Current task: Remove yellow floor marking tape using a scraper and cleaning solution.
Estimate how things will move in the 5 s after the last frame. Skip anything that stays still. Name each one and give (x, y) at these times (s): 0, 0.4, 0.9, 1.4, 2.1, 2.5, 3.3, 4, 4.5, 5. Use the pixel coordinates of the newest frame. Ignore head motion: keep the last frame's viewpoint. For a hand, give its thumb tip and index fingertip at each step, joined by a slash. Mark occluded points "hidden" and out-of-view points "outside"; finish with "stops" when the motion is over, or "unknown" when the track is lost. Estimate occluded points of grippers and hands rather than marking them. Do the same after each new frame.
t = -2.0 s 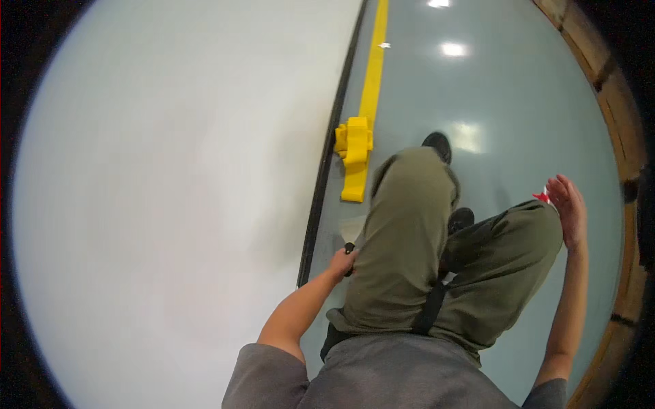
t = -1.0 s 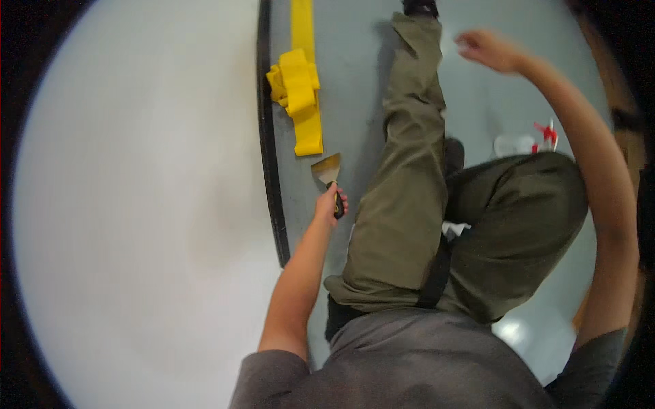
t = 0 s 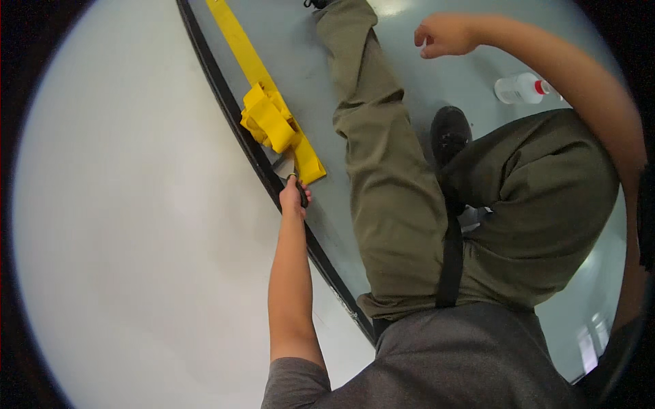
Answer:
metal scraper with black handle: (290, 173) (257, 119) (259, 141) (209, 79) (332, 197) (340, 191) (318, 186) (316, 196) (326, 191) (337, 192)
yellow floor marking tape: (269, 120) (267, 87) (264, 90) (256, 58) (261, 66) stops
left hand: (293, 175)/(301, 180) (267, 127)/(271, 137) (266, 143)/(273, 152) (212, 79)/(221, 83) (338, 205)/(345, 211) (340, 195)/(350, 198) (318, 190)/(327, 194) (318, 201)/(326, 208) (328, 195)/(337, 202) (338, 192)/(350, 197)
right hand: (429, 53)/(424, 43) (423, 60)/(422, 49) (433, 59)/(433, 51) (425, 52)/(427, 48) (441, 48)/(441, 43) (445, 36)/(443, 29) (448, 37)/(448, 30) stops

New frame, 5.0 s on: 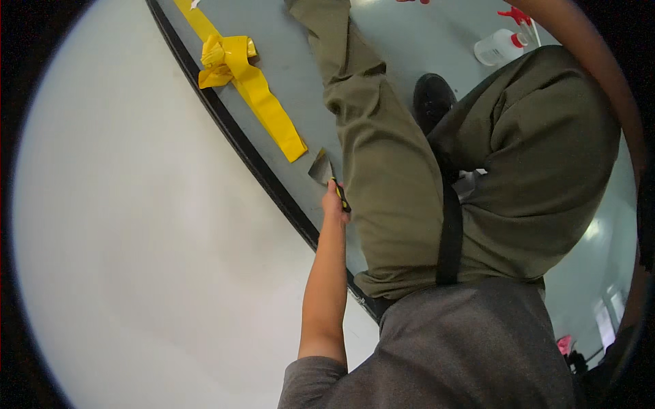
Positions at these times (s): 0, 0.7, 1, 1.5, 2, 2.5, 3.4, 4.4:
metal scraper with black handle: (327, 177) (321, 173) (323, 182) (309, 187) (318, 180) (316, 173) (315, 165) (321, 161)
left hand: (329, 177)/(342, 181) (320, 176)/(332, 179) (325, 186)/(337, 190) (311, 190)/(321, 195) (318, 184)/(327, 190) (317, 173)/(329, 180) (315, 164)/(329, 169) (325, 161)/(338, 167)

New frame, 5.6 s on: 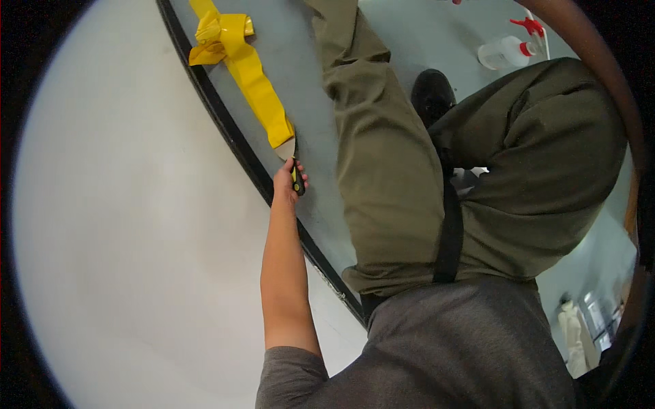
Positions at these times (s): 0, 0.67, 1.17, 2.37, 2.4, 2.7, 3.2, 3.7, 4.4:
metal scraper with black handle: (291, 157) (291, 166) (294, 154) (307, 156) (306, 154) (297, 155) (286, 167) (288, 168) (281, 166)
yellow floor marking tape: (228, 43) (217, 53) (219, 49) (212, 53) (212, 53) (215, 52) (205, 60) (207, 57) (218, 43)
left hand: (276, 167)/(286, 172) (287, 169)/(299, 172) (287, 156)/(300, 161) (305, 156)/(316, 160) (303, 154)/(314, 158) (302, 159)/(311, 162) (296, 166)/(305, 171) (296, 171)/(304, 176) (285, 169)/(292, 176)
right hand: (415, 1)/outside outside outside outside outside outside outside outside outside

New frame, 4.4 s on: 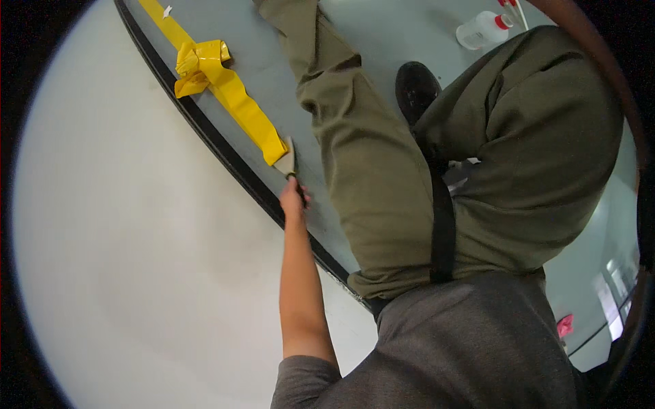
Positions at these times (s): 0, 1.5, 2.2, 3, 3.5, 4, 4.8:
metal scraper with black handle: (289, 172) (294, 173) (232, 124) (256, 135) (212, 104) (307, 177) (280, 159)
left hand: (292, 174)/(301, 180) (300, 176)/(310, 181) (238, 126)/(249, 129) (260, 137)/(271, 141) (216, 105)/(225, 109) (309, 180)/(320, 184) (283, 164)/(293, 169)
right hand: outside outside (398, 1)/outside outside unknown

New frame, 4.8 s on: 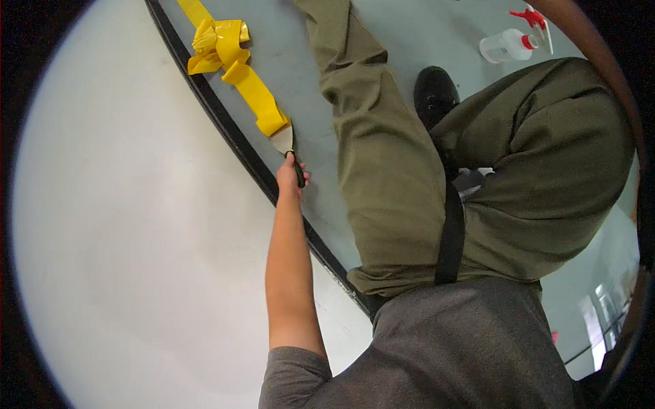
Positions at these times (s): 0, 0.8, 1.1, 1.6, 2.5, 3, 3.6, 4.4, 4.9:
metal scraper with black handle: (288, 148) (311, 159) (292, 138) (293, 137) (282, 146) (290, 144) (287, 137) (314, 137) (304, 147)
left hand: (290, 153)/(299, 160) (314, 159)/(326, 165) (296, 135)/(309, 141) (294, 143)/(303, 149) (285, 151)/(295, 158) (295, 144)/(308, 151) (283, 134)/(294, 138) (313, 132)/(327, 137) (316, 144)/(329, 151)

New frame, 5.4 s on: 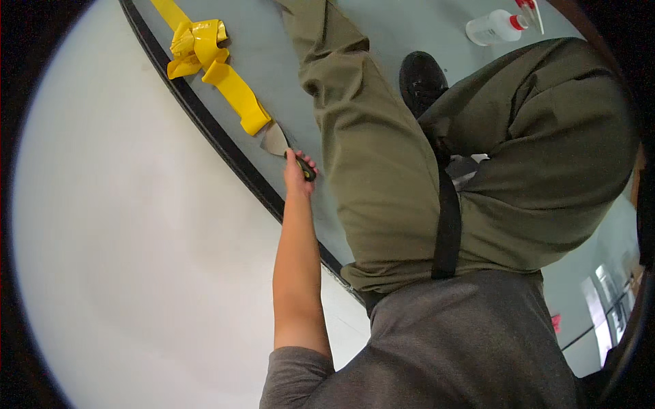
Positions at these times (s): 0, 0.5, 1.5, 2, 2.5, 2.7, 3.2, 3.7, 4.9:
metal scraper with black handle: (283, 148) (279, 153) (274, 132) (299, 138) (298, 132) (288, 123) (280, 120) (289, 115) (285, 112)
yellow floor marking tape: (204, 54) (194, 48) (207, 46) (213, 44) (215, 36) (221, 37) (205, 44) (214, 39) (214, 42)
left hand: (290, 146)/(303, 151) (289, 152)/(300, 159) (278, 128)/(288, 136) (308, 136)/(318, 142) (306, 134)/(318, 138) (291, 124)/(303, 127) (285, 120)/(298, 123) (293, 115)/(307, 120) (282, 106)/(296, 108)

